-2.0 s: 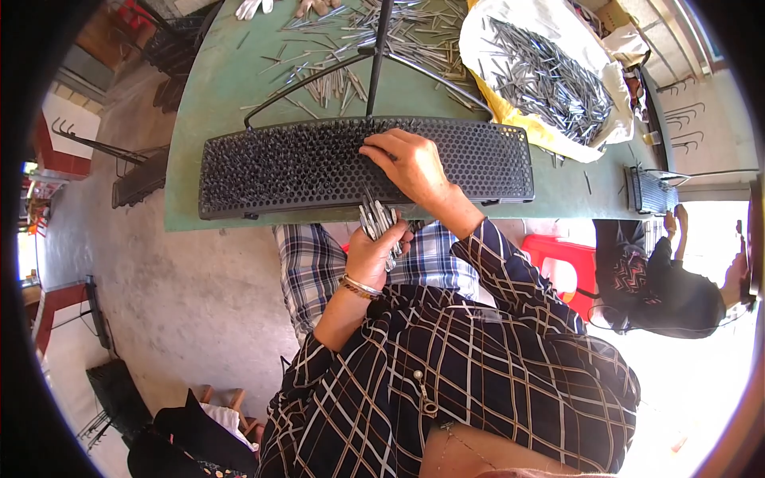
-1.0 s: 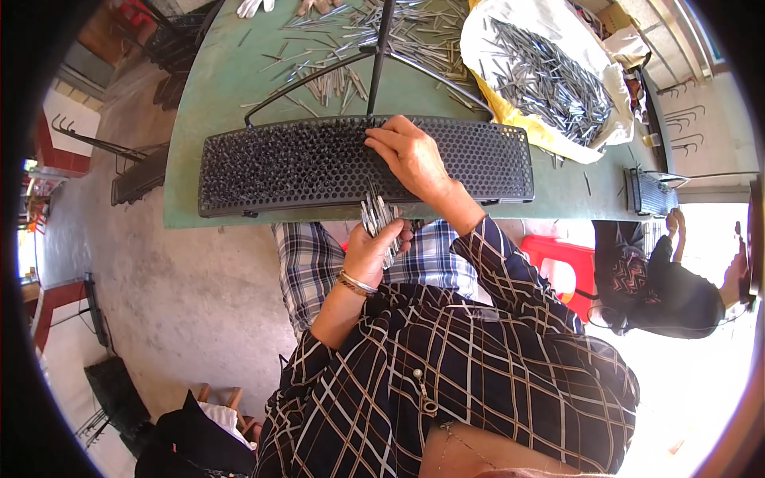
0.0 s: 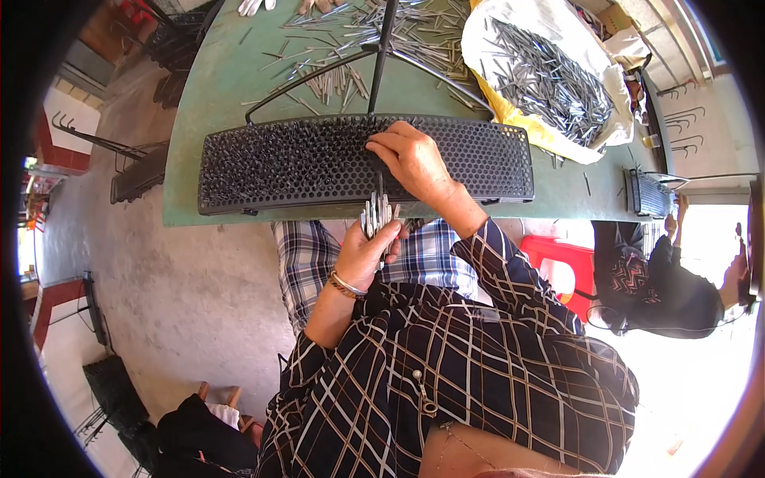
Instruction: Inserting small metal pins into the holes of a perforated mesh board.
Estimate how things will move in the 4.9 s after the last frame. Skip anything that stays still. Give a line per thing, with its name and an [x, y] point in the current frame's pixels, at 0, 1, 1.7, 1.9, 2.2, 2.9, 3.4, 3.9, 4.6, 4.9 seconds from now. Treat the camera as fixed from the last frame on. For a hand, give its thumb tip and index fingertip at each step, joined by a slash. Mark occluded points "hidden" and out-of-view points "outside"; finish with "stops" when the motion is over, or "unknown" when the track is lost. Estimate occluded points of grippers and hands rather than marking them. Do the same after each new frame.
bundle of metal pins: [379, 220] [374, 219] [375, 217] [375, 218] [373, 220] [376, 216] [375, 224] [374, 220] [361, 222] [363, 223]
left hand: [395, 222]/[398, 220] [389, 221]/[394, 208] [391, 222]/[394, 208] [392, 222]/[395, 210] [390, 222]/[394, 213] [393, 220]/[396, 212] [393, 226]/[398, 225] [391, 224]/[394, 220] [378, 218]/[382, 210] [381, 221]/[384, 214]
right hand: [373, 152]/[372, 138] [365, 134]/[371, 129] [364, 146]/[365, 137] [362, 148]/[363, 138] [361, 154]/[361, 143] [381, 184]/[382, 185] [378, 146]/[379, 137] [372, 151]/[376, 142] [372, 149]/[373, 146] [366, 144]/[369, 135]

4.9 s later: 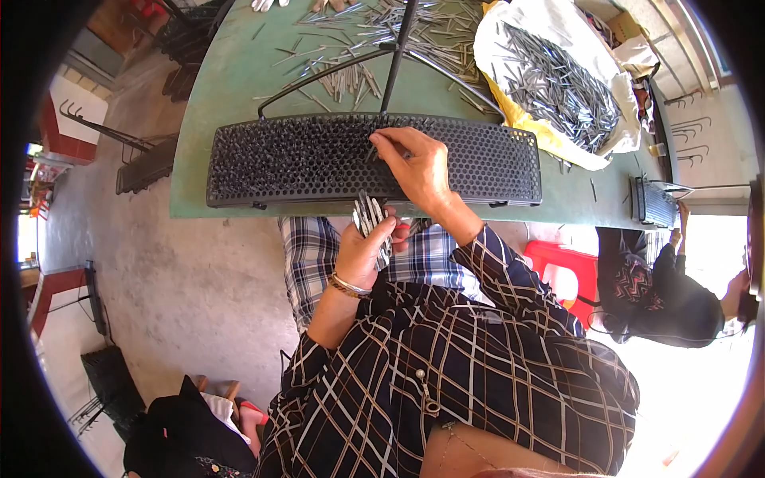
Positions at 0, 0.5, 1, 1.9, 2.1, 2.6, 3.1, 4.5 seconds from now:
few metal pins: hidden hidden hidden [381, 192] [372, 159] [356, 158] hidden hidden
left hand: [390, 219]/[393, 212] [393, 224]/[396, 217] [387, 218]/[393, 213] [376, 215]/[379, 215] [376, 215]/[381, 210] [372, 215]/[378, 208] [372, 216]/[379, 208] [380, 220]/[386, 210]
right hand: [378, 142]/[381, 134] [368, 159]/[370, 149] [380, 190]/[383, 187] [381, 168]/[379, 170] [373, 141]/[371, 136] [363, 162]/[363, 151] [364, 191]/[365, 184] [371, 168]/[368, 155]

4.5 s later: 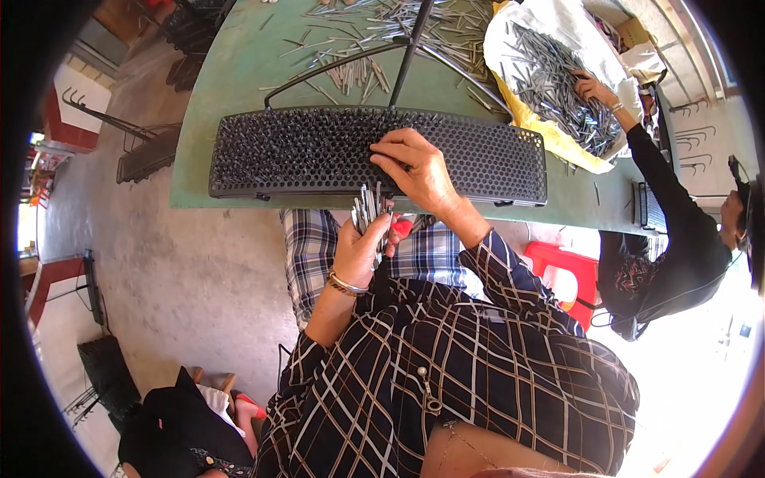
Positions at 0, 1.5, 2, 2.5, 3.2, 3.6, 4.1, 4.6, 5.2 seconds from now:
few metal pins: hidden hidden hidden hidden hidden [383, 195] [378, 159] stops
right hand: [379, 162]/[377, 149] [361, 152]/[363, 139] [364, 169]/[364, 160] [376, 143]/[376, 135] [370, 167]/[374, 157] [384, 178]/[384, 179] [381, 148]/[381, 139] [386, 156]/[386, 146] [381, 168]/[382, 157]

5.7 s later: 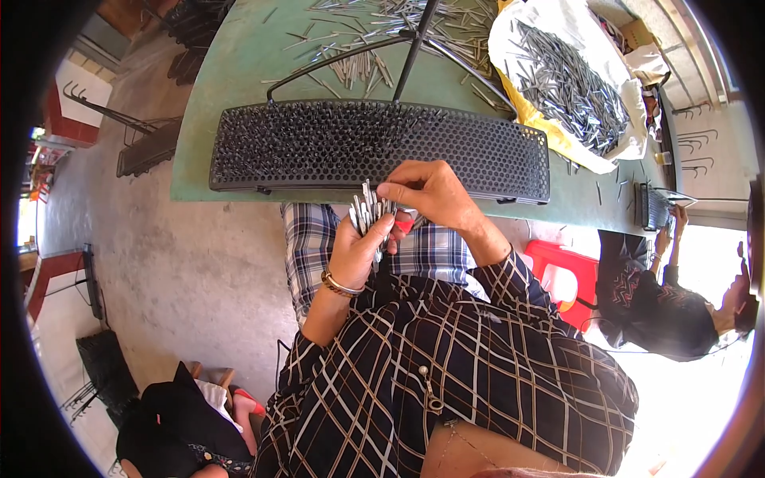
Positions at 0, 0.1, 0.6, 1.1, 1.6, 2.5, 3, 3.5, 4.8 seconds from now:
bundle of metal pins: [371, 213] [372, 213] [366, 220] [373, 252] [366, 246] [360, 227] [368, 228] [368, 233] [359, 222]
left hand: [388, 215]/[397, 212] [387, 216]/[396, 211] [384, 218]/[393, 213] [392, 258]/[395, 245] [383, 252]/[385, 235] [374, 221]/[381, 214] [385, 226]/[385, 215] [386, 235]/[389, 220] [377, 223]/[382, 213]
right hand: [386, 192]/[386, 187] [388, 186]/[389, 184] [368, 154]/[369, 139] [369, 162]/[365, 149] [382, 166]/[384, 156] [400, 237]/[397, 223] [404, 210]/[404, 210] [379, 146]/[382, 133] [376, 153]/[376, 145]

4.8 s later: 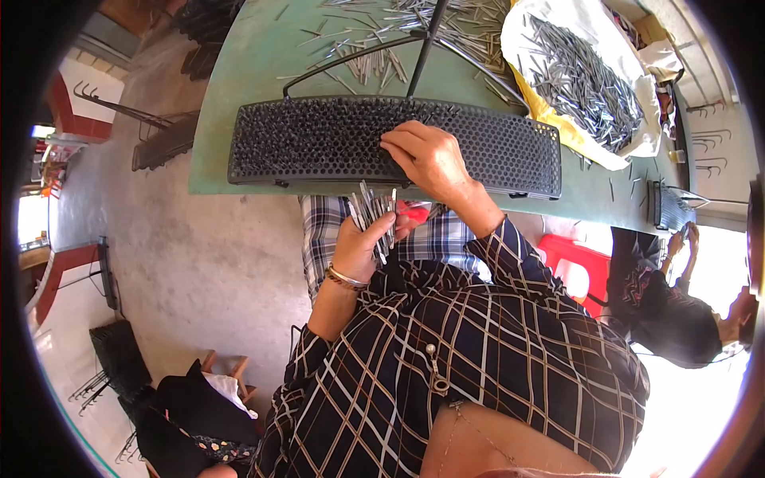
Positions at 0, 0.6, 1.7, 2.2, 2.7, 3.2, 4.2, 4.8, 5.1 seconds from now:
metal pin: hidden hidden hidden hidden [390, 198] [384, 161] [366, 157] hidden hidden
left hand: [391, 216]/[396, 205] [392, 214]/[396, 207] [388, 215]/[394, 207] [380, 209]/[381, 197] [387, 213]/[390, 200] [380, 214]/[381, 202] [390, 219]/[396, 209] [398, 218]/[407, 208] [400, 213]/[408, 206]
right hand: [389, 148]/[389, 141] [396, 154]/[396, 146] [386, 157]/[390, 148] [381, 178]/[388, 165] [384, 179]/[381, 177] [381, 145]/[381, 139] [373, 166]/[371, 154] [391, 193]/[391, 188] [400, 178]/[399, 179]

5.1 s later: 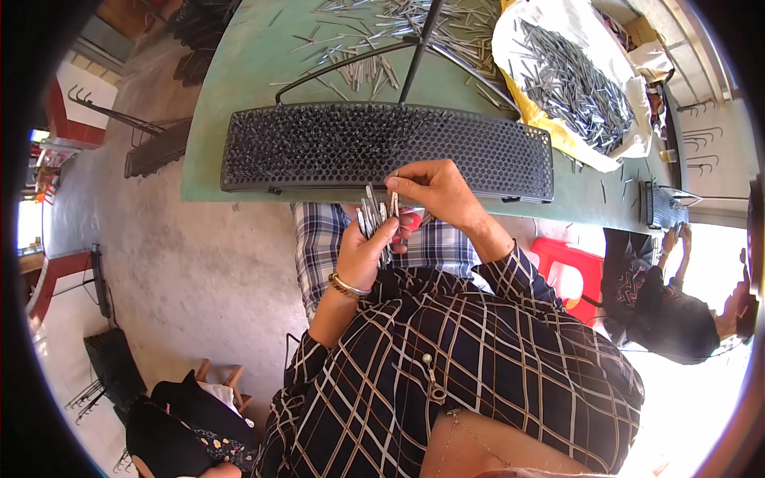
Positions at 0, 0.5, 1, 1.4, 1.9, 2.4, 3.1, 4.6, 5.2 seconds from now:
bundle of metal pins: [375, 217] [367, 219] [369, 219] [371, 219] [381, 226] [404, 214] [409, 202] [414, 215] [416, 217]
metal pin: [394, 203] [383, 152] [385, 161] hidden hidden hidden hidden hidden hidden
metal pin: hidden hidden hidden [395, 195] [377, 167] hidden hidden hidden hidden
few metal pins: hidden hidden hidden hidden hidden [416, 195] [434, 139] [438, 150] [437, 149]
left hand: [393, 220]/[401, 212] [385, 221]/[389, 209] [385, 221]/[388, 208] [389, 221]/[395, 209] [398, 231]/[405, 218] [422, 216]/[431, 210] [425, 194]/[433, 190] [432, 212]/[439, 206] [433, 214]/[441, 207]
right hand: [392, 185]/[391, 185] [388, 161]/[388, 146] [390, 172]/[391, 159] [396, 176]/[394, 165] [384, 183]/[382, 170] [419, 178]/[413, 179] [448, 121]/[443, 119] [436, 132]/[438, 123] [439, 131]/[441, 123]

